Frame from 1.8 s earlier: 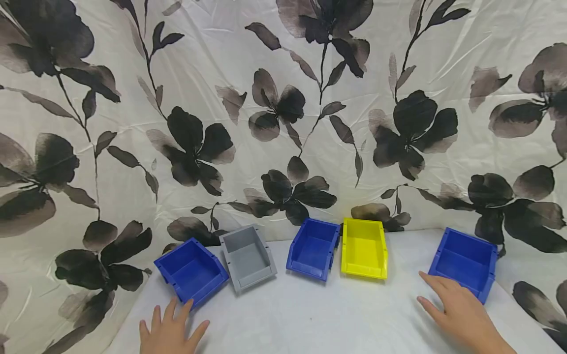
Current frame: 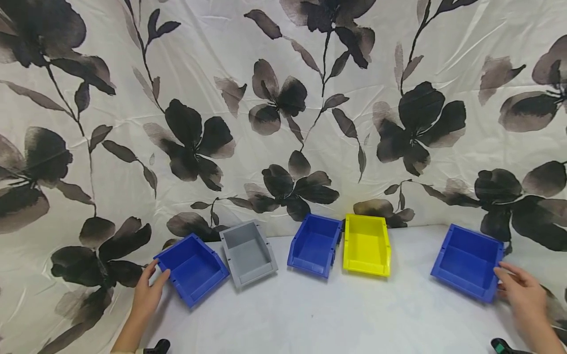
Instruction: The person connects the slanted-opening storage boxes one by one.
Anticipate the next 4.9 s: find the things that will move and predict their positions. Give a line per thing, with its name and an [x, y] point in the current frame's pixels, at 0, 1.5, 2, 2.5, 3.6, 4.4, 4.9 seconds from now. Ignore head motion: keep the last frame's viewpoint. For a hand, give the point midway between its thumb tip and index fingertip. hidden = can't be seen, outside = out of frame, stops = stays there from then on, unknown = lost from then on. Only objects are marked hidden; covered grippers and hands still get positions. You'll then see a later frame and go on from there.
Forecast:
blue storage box: [191, 269] [192, 277] [196, 285] [214, 292] [248, 310] stops
left hand: [156, 262] [159, 262] [163, 262] [181, 264] [220, 286] [221, 290] [220, 291]
right hand: [488, 260] [482, 253] [482, 253] [481, 253] [481, 252] stops

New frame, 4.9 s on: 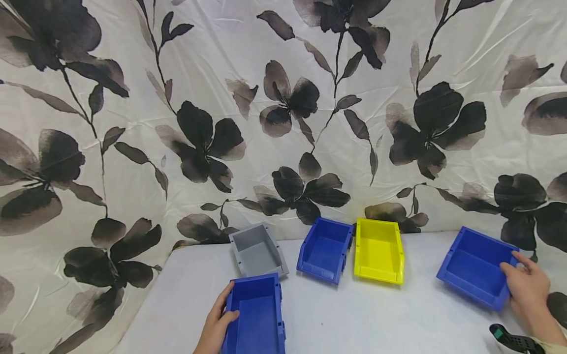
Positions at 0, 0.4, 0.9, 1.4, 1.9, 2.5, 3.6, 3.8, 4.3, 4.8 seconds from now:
blue storage box: [478, 267] [469, 262] [446, 261] [404, 275] [359, 292] [323, 303] [312, 306] stops
right hand: [499, 256] [488, 248] [458, 241] [414, 250] [369, 264] [333, 274] [320, 276] [320, 277] [317, 273] [316, 275]

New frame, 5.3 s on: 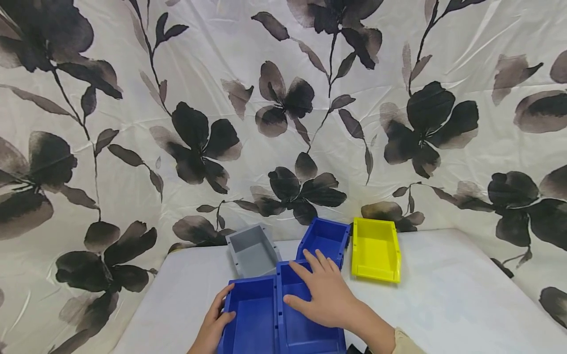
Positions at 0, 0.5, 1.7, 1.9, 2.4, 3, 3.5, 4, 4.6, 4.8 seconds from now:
right hand: [279, 276] [266, 286] [266, 299] [265, 299] [279, 295] [310, 272] [345, 251] [379, 238] [390, 240] [387, 240]

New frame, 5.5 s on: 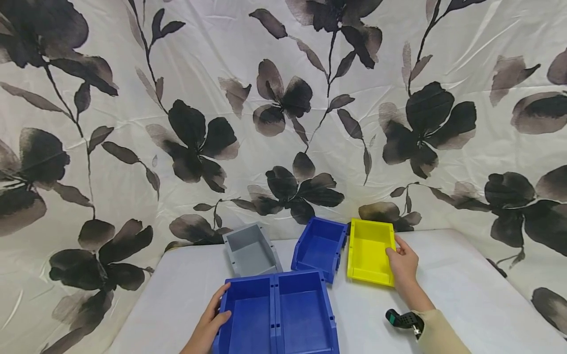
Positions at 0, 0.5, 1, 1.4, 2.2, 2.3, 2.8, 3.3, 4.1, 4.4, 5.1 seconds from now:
yellow storage box: [371, 253] [376, 256] [381, 267] [377, 278] [365, 291] [364, 292] [361, 296] stops
right hand: [384, 242] [388, 245] [393, 254] [388, 263] [377, 271] [375, 273] [373, 276] [372, 275] [371, 277] [361, 270] [317, 271]

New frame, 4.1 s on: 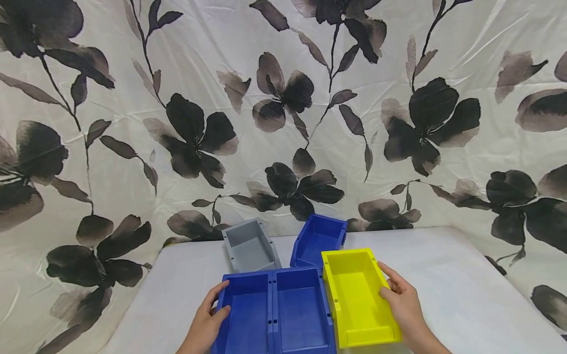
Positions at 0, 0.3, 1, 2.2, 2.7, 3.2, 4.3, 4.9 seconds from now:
right hand: [371, 275] [361, 268] [317, 269] [316, 275] [317, 272] [318, 270] [316, 274] [316, 278]

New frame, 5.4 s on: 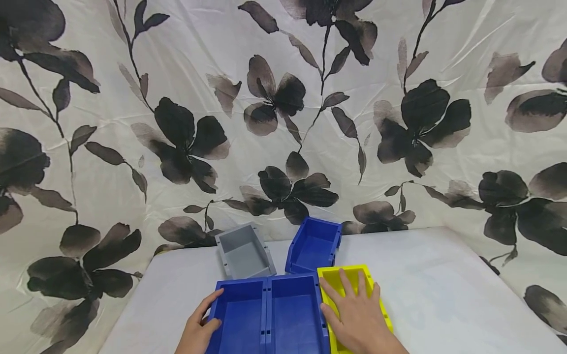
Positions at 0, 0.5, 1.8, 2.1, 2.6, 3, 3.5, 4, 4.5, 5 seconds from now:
yellow storage box: [354, 314] [353, 315] [353, 311] [353, 311] [353, 311] [353, 311] [353, 311] [353, 311] [346, 304] [343, 304]
blue storage box: [314, 248] [314, 248] [314, 248] [314, 248] [314, 248] [314, 249] [320, 248] [344, 230] [374, 238] [394, 259]
right hand: [311, 287] [309, 292] [329, 253] [331, 238] [331, 232] [327, 234] [328, 229] [352, 213] [377, 214] [395, 232]

